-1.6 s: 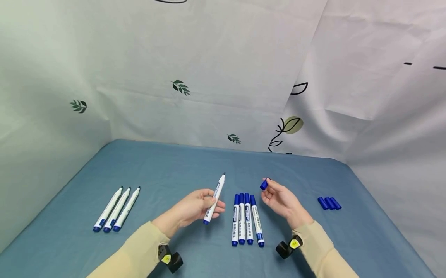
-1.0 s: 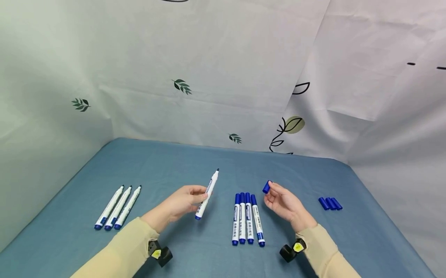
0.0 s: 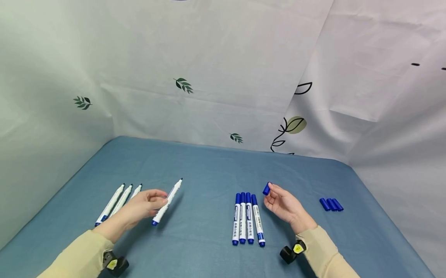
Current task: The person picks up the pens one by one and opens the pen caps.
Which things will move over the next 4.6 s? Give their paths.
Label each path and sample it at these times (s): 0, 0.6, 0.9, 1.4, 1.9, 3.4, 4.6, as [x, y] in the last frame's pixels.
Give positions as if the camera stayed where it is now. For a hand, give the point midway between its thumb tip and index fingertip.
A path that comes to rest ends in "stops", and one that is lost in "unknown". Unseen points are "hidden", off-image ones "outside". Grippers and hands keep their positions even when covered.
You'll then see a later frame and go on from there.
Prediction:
white marker pen: [168, 202] [147, 203] [142, 203] [141, 203] [140, 205] [139, 205] [136, 206]
left hand: [163, 201] [141, 201] [134, 200] [131, 202] [131, 201] [131, 203] [128, 201]

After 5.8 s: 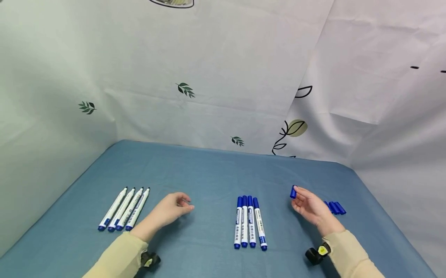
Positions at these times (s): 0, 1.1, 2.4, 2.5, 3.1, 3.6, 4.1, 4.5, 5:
blue pen cap: [293, 192] hidden [346, 207] stops
left hand: [187, 207] [224, 218] [226, 219] [226, 220] [226, 220] [227, 220] [231, 218] stops

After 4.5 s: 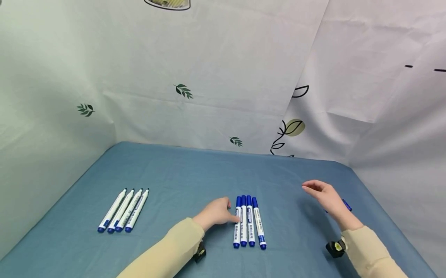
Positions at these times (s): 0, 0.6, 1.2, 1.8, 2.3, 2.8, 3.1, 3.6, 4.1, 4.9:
white marker pen: [238, 222] [235, 222] [228, 218] [228, 215] [236, 211] [239, 212] [237, 211] [237, 209] [236, 204] [236, 187]
blue pen cap: [238, 201] [236, 201] [237, 201] [237, 197] [242, 189] [244, 189] [243, 188] [241, 185] [243, 181] [245, 166]
left hand: [233, 218] [231, 216] [225, 220] [227, 217] [236, 210] [238, 210] [237, 208] [239, 213] [238, 207] [238, 190]
right hand: [302, 189] [291, 195] [286, 197] [275, 197] [259, 187] [240, 192] [237, 190] [235, 183] [238, 177] [242, 162]

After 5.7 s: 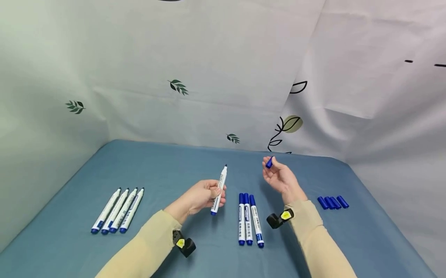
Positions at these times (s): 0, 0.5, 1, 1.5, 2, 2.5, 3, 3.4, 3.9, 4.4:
white marker pen: [219, 190] [217, 193] [212, 198] [206, 201] [190, 203] [166, 206] [149, 210] [146, 211] stops
blue pen cap: [270, 163] [263, 174] [263, 180] [264, 183] [265, 184] [266, 185] [264, 186] stops
left hand: [221, 191] [218, 194] [211, 198] [204, 201] [188, 203] [163, 205] [145, 208] [141, 211] stops
right hand: [269, 158] [262, 170] [262, 176] [263, 179] [263, 181] [263, 182] [261, 183] stops

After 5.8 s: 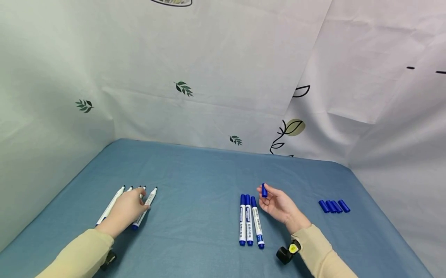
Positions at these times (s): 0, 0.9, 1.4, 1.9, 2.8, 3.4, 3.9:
blue pen cap: [264, 190] [266, 190] [266, 190] [268, 190] [290, 189] [330, 190] [348, 192]
left hand: [141, 205] [136, 204] [136, 204] [141, 199] [187, 209] [216, 217] [229, 218]
right hand: [261, 187] [262, 188] [262, 187] [264, 188] [289, 186] [329, 188] [345, 188]

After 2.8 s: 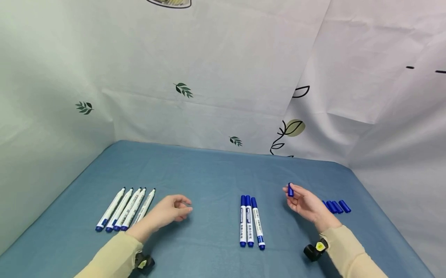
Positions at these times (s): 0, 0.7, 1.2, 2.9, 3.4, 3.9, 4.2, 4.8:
blue pen cap: [291, 190] [330, 191] [348, 192] hidden [353, 207] stops
left hand: [188, 210] [217, 218] [229, 219] [233, 224] [233, 224] [233, 225] [233, 222] [235, 218]
right hand: [289, 187] [329, 188] [346, 189] unknown

